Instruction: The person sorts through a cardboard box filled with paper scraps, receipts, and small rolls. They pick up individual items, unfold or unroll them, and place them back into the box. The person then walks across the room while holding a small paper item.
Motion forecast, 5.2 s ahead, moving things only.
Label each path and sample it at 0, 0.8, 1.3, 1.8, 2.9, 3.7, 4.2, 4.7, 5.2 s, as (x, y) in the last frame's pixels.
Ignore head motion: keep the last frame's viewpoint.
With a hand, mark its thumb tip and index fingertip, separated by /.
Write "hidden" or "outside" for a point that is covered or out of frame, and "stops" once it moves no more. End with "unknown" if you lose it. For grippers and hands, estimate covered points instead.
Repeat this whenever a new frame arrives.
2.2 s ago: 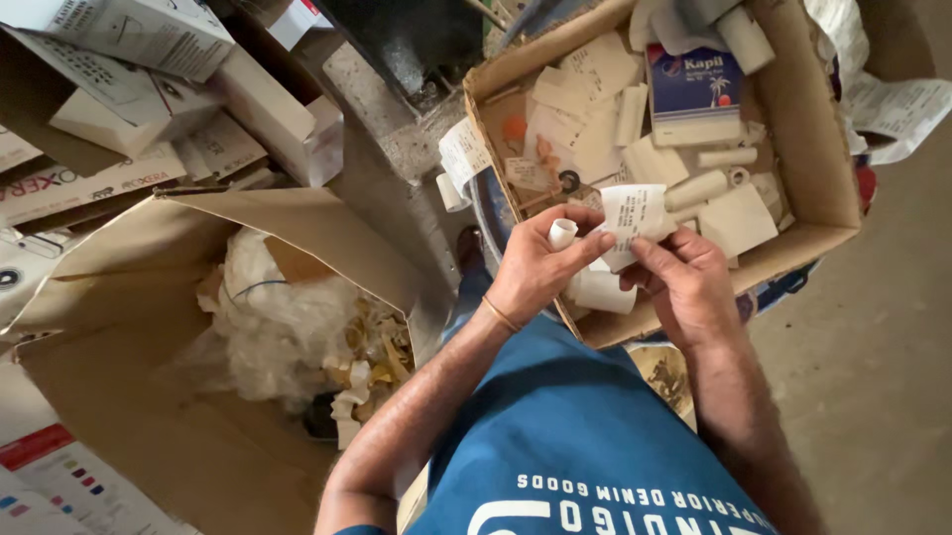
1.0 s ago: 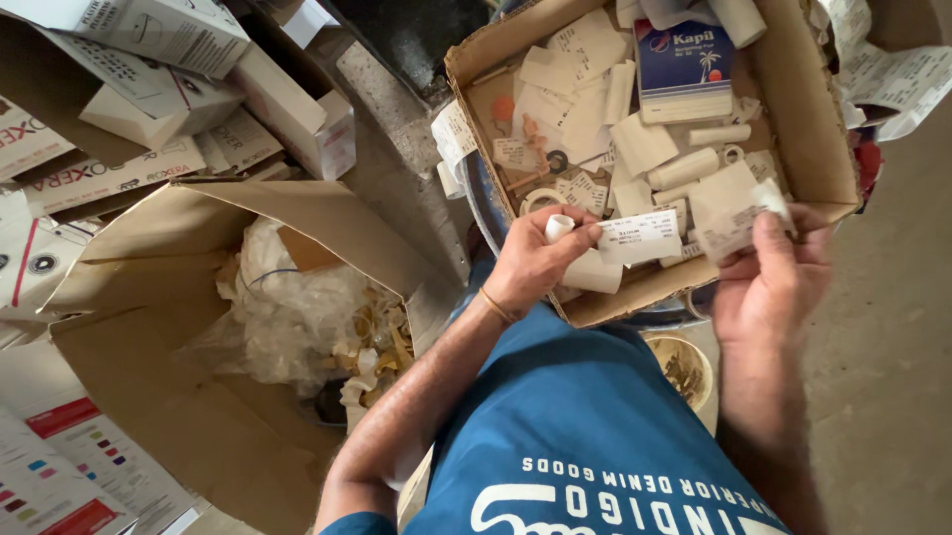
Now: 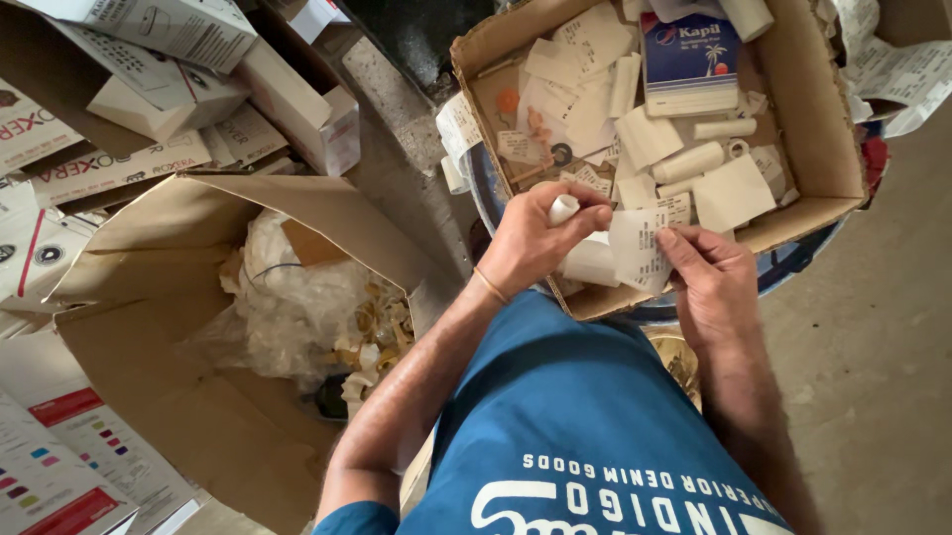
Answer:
small white paper roll: (562, 210) (577, 240) (538, 178) (508, 129) stops
printed white paper label: (641, 248) (642, 248) (665, 234) (652, 215) (480, 212) (494, 219) (553, 190) (568, 196) (559, 206)
small bunch of printed labels: hidden hidden hidden hidden hidden (642, 137) (646, 193) (647, 216) (605, 214)
left hand: (608, 215)/(605, 201) (612, 256)/(602, 205) (572, 165)/(572, 142) (626, 206)/(615, 165) (484, 231)/(486, 220) (492, 240)/(495, 226) (557, 218)/(557, 197) (562, 216)/(570, 202) (571, 222)/(569, 221)
right hand: (670, 236)/(658, 227) (654, 243)/(669, 204) (687, 227)/(682, 221) (655, 221)/(677, 191) (577, 68)/outside (642, 140)/(649, 108) (654, 194)/(668, 155) (661, 216)/(661, 176) (616, 232)/(627, 177)

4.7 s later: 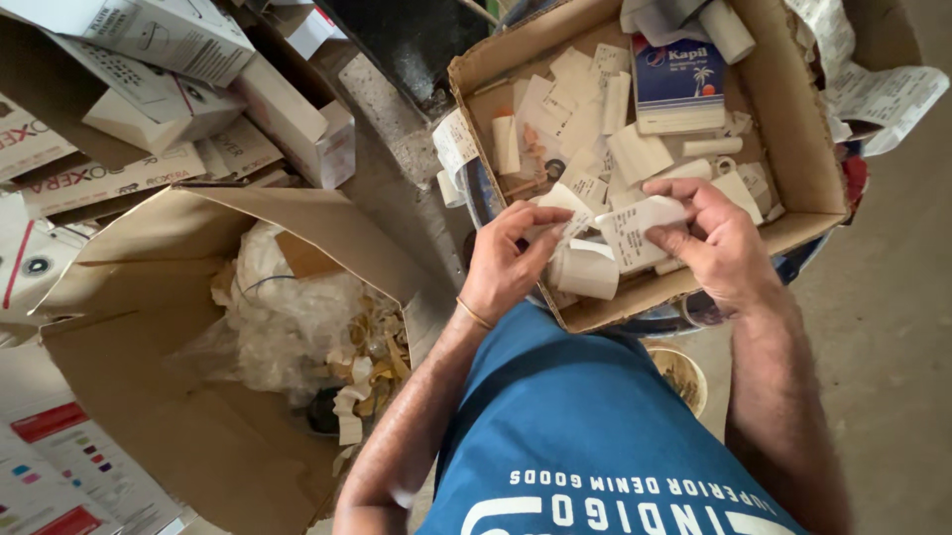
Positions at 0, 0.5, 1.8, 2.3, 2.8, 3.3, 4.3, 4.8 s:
printed white paper label: (562, 213) (554, 222) (481, 255) (475, 254) (472, 252) (488, 254) (483, 253) (515, 251)
small bunch of printed labels: (640, 232) (599, 230) (715, 139) (527, 91) (514, 103) stops
printed white paper label: hidden hidden (580, 195) (580, 195) (573, 189) (629, 175) (496, 89) (496, 89)
left hand: (557, 232)/(565, 218) (566, 238)/(563, 237) (471, 251)/(467, 226) (466, 249)/(472, 239) (461, 247)/(469, 238) (479, 249)/(487, 240) (474, 249)/(482, 238) (515, 255)/(518, 236)
right hand: (653, 233)/(652, 194) (610, 248)/(619, 195) (738, 151)/(741, 141) (562, 92)/(557, 80) (576, 221)/(587, 159) (641, 180)/(654, 155) (570, 181)/(574, 166) (628, 252)/(619, 236)

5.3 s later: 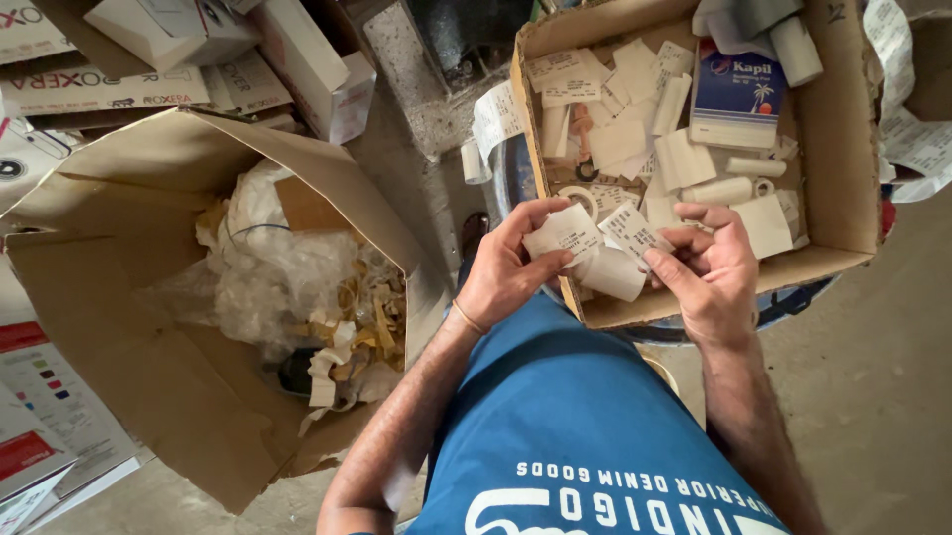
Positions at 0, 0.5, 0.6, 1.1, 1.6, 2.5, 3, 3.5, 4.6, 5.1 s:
printed white paper label: (564, 236) (561, 237) (557, 235) (515, 222) (506, 223) (539, 235) (537, 228) (526, 224) (501, 221) (519, 230)
printed white paper label: (634, 235) (631, 232) (631, 230) (693, 209) (695, 211) (695, 211) (695, 211) hidden hidden hidden
printed white paper label: (616, 143) (616, 143) (616, 143) (616, 143) (635, 135) (659, 198) (771, 184) (702, 199) hidden hidden
left hand: (569, 256)/(568, 204) (565, 259)/(564, 215) (560, 254)/(561, 226) (521, 239)/(524, 220) (508, 238)/(512, 221) (544, 251)/(542, 216) (538, 245)/(543, 226) (527, 238)/(530, 222) (504, 236)/(507, 220) (522, 244)/(527, 229)
right hand: (654, 254)/(682, 210) (651, 248)/(666, 223) (651, 248)/(663, 230) (702, 192)/(703, 172) (662, 148)/(659, 140) (694, 197)/(699, 188) (797, 196)/(819, 182) (696, 230)/(724, 196) (606, 105)/(645, 23) (640, 128)/(656, 130)

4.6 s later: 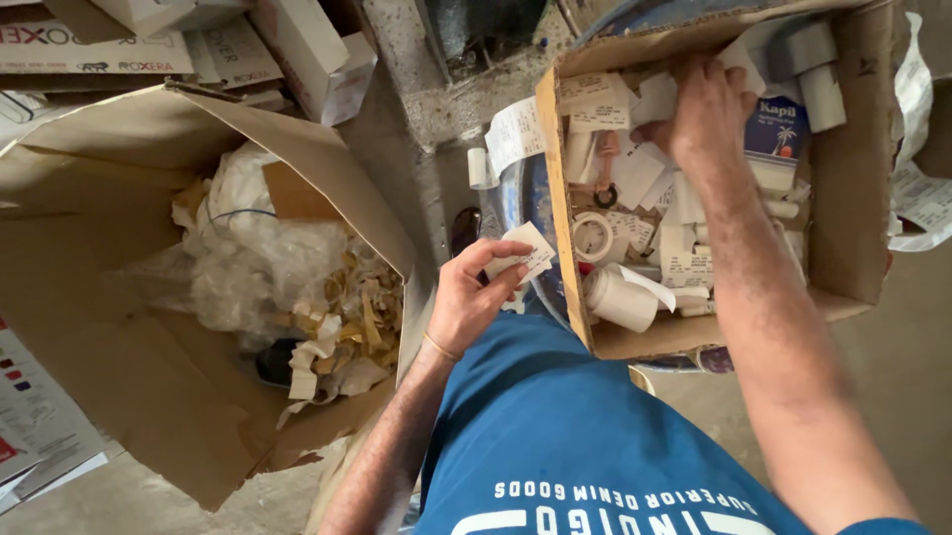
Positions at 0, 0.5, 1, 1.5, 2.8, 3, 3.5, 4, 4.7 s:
printed white paper label: (522, 253) (541, 265) (626, 285) hidden (638, 252) (648, 267) (662, 281) (612, 321) (519, 265)
creased strip of printed labels: hidden (678, 185) (665, 309) (687, 300) (690, 274) (681, 280) (676, 300) hidden hidden
left hand: (523, 269)/(528, 252) (543, 280)/(549, 265) (638, 298)/(634, 294) (639, 275)/(637, 273) (636, 268)/(639, 262) (648, 284)/(649, 279) (637, 287)/(655, 258) (636, 344)/(656, 312) (536, 274)/(561, 247)
right hand: (627, 132)/(677, 53) (668, 167)/(684, 173) (656, 312)/(663, 305) (716, 300)/(734, 309) (722, 288)/(745, 265) (703, 288)/(704, 274) (688, 304)/(695, 291) (620, 335)/(625, 318) (657, 140)/(658, 80)

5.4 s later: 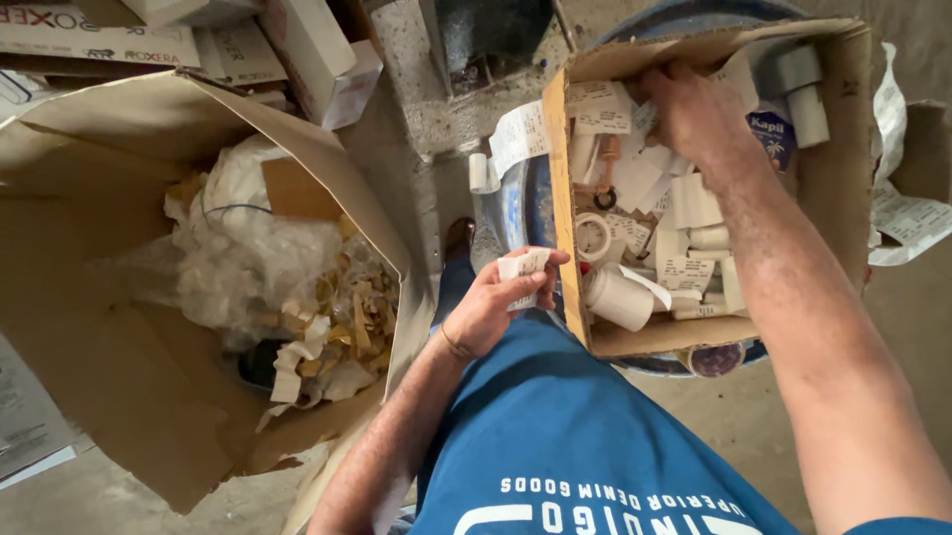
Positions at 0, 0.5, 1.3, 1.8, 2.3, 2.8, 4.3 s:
printed white paper label: (522, 273) (535, 263) (619, 244) (627, 225) (661, 295) (564, 262) (526, 260)
printed white paper slip: hidden (670, 173) (686, 279) (711, 302) (651, 323) hidden hidden
left hand: (541, 277)/(562, 257) (574, 272)/(577, 264) (658, 256)/(649, 259) (663, 242)/(653, 238) (686, 309)/(692, 308) (581, 280)/(602, 269) (543, 271)/(560, 258)
right hand: (647, 136)/(646, 81) (702, 168)/(693, 172) (703, 297)/(700, 290) (737, 308)/(723, 297) (672, 315)/(677, 304) (678, 209)/(686, 189) (683, 195)/(688, 172)

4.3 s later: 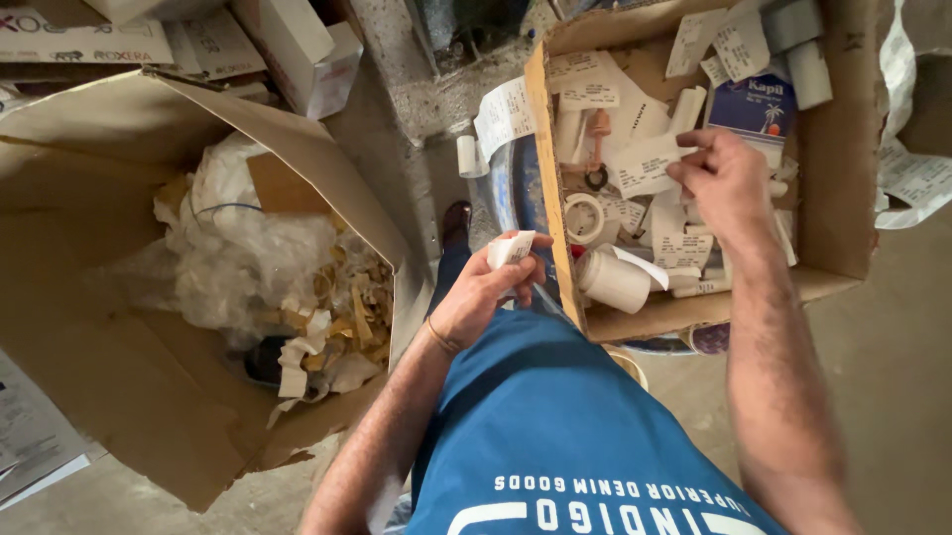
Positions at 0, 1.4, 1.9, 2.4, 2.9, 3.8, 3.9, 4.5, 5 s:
white tape ring: (582, 218) (582, 218) (582, 218) (582, 218) (582, 218) (582, 217) (594, 219) (632, 198) (800, 193)
printed white paper label: (510, 250) (520, 251) (554, 236) (568, 255) (521, 254) (498, 242) (499, 241) (508, 237) (518, 237)
printed white paper label: (647, 165) (643, 66) stops
white label with bold print: hidden (651, 169) (622, 250) (612, 281) (639, 216) (679, 69) stops
left hand: (528, 261)/(546, 245) (545, 261)/(557, 248) (591, 243)/(592, 240) (599, 267)/(598, 262) (527, 233)/(558, 235) (510, 223)/(535, 222) (511, 224)/(536, 221) (519, 220)/(542, 217) (529, 222)/(549, 219)
right hand: (674, 169)/(679, 145) (666, 179)/(669, 172) (661, 270)/(663, 272) (640, 295)/(637, 285) (659, 240)/(662, 232) (594, 218)/(614, 205) (599, 211)/(615, 198) (649, 197)/(660, 172) (811, 203)/(832, 195)

